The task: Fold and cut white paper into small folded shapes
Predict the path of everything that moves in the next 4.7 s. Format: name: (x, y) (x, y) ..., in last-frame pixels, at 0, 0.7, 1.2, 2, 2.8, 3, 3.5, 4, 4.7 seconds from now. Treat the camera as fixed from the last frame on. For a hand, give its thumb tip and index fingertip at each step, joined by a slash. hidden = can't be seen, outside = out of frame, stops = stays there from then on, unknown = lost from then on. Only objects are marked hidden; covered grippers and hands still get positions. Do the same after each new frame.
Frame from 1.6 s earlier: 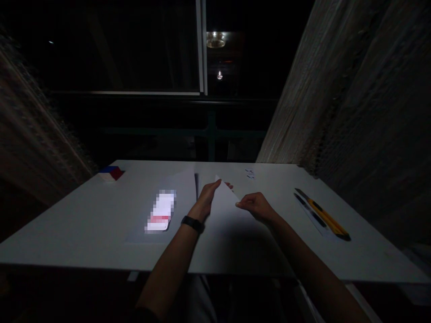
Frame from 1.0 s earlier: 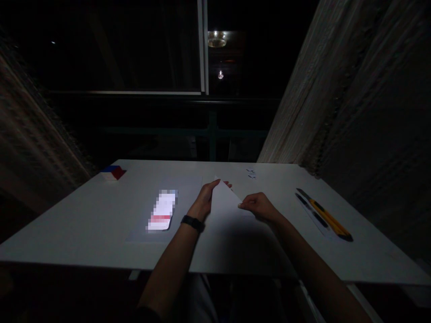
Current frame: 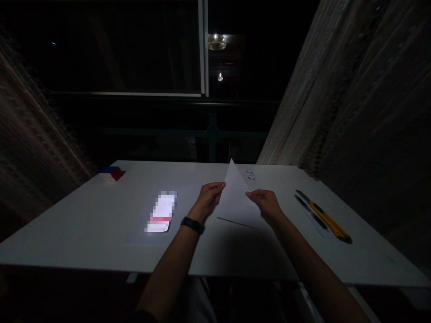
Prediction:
white paper sheet: (237, 199) (241, 206) (243, 206) (243, 207) (243, 208) (243, 208) stops
left hand: (227, 186)/(227, 186) (237, 191)/(237, 189) (238, 191)/(238, 186) (239, 192)/(239, 186) (239, 192)/(239, 187) (238, 193)/(239, 188) (239, 194)/(240, 189) (237, 195)/(237, 191) (235, 196)/(236, 192)
right hand: (246, 194)/(248, 198) (247, 195)/(245, 198) (249, 192)/(246, 194) (249, 192)/(247, 193) (246, 194)/(245, 193) (246, 195)/(247, 190) (245, 195)/(250, 189) (247, 193)/(248, 191) (242, 199)/(243, 195)

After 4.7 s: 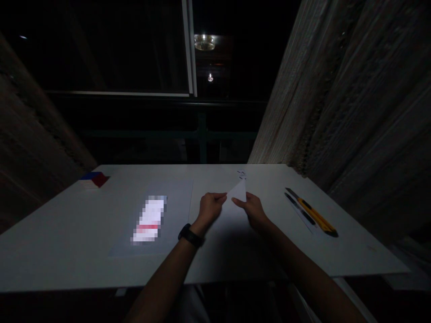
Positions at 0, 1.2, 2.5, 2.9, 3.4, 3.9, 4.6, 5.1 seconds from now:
white paper sheet: (233, 213) (233, 213) (225, 213) (225, 213) (223, 215) (226, 216) (226, 224) (226, 224)
left hand: (227, 198)/(228, 194) (229, 197)/(229, 193) (220, 196)/(219, 193) (220, 197)/(220, 194) (219, 199)/(219, 195) (222, 199)/(223, 196) (221, 205)/(224, 202) (221, 205)/(226, 201)
right hand: (233, 200)/(235, 196) (233, 198)/(238, 194) (230, 204)/(235, 198) (229, 206)/(235, 201) (230, 208)/(236, 201) (227, 213)/(234, 204) (228, 235)/(222, 224) (232, 243)/(220, 232)

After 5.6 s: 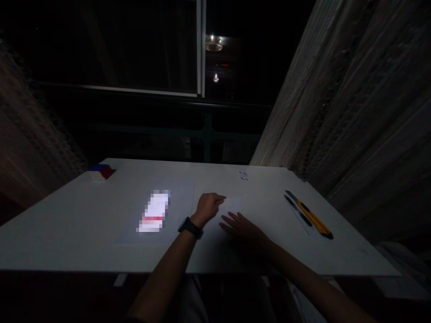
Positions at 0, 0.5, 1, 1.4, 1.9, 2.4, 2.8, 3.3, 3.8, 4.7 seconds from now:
left hand: (223, 201)/(227, 198) (226, 204)/(229, 202) (226, 205)/(231, 204) (227, 207)/(230, 206) (227, 207)/(229, 208) (227, 211)/(225, 212) (229, 210)/(228, 211) (224, 210)/(227, 211) (226, 213)/(225, 214) (225, 212)/(225, 213)
right hand: (232, 238)/(220, 227) (235, 216)/(231, 206) (235, 207)/(233, 205) (236, 208)/(233, 206) (235, 207)/(232, 206) (234, 209)/(230, 208) (233, 209)/(230, 208) (237, 210)/(236, 212) (234, 222)/(235, 223) (242, 273)/(226, 255)

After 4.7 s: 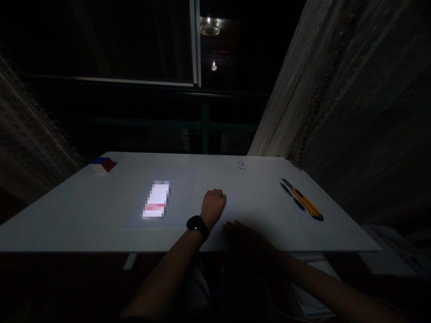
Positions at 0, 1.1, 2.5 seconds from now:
right hand: (237, 252)/(223, 237) (239, 193)/(240, 196) (231, 202)/(233, 204)

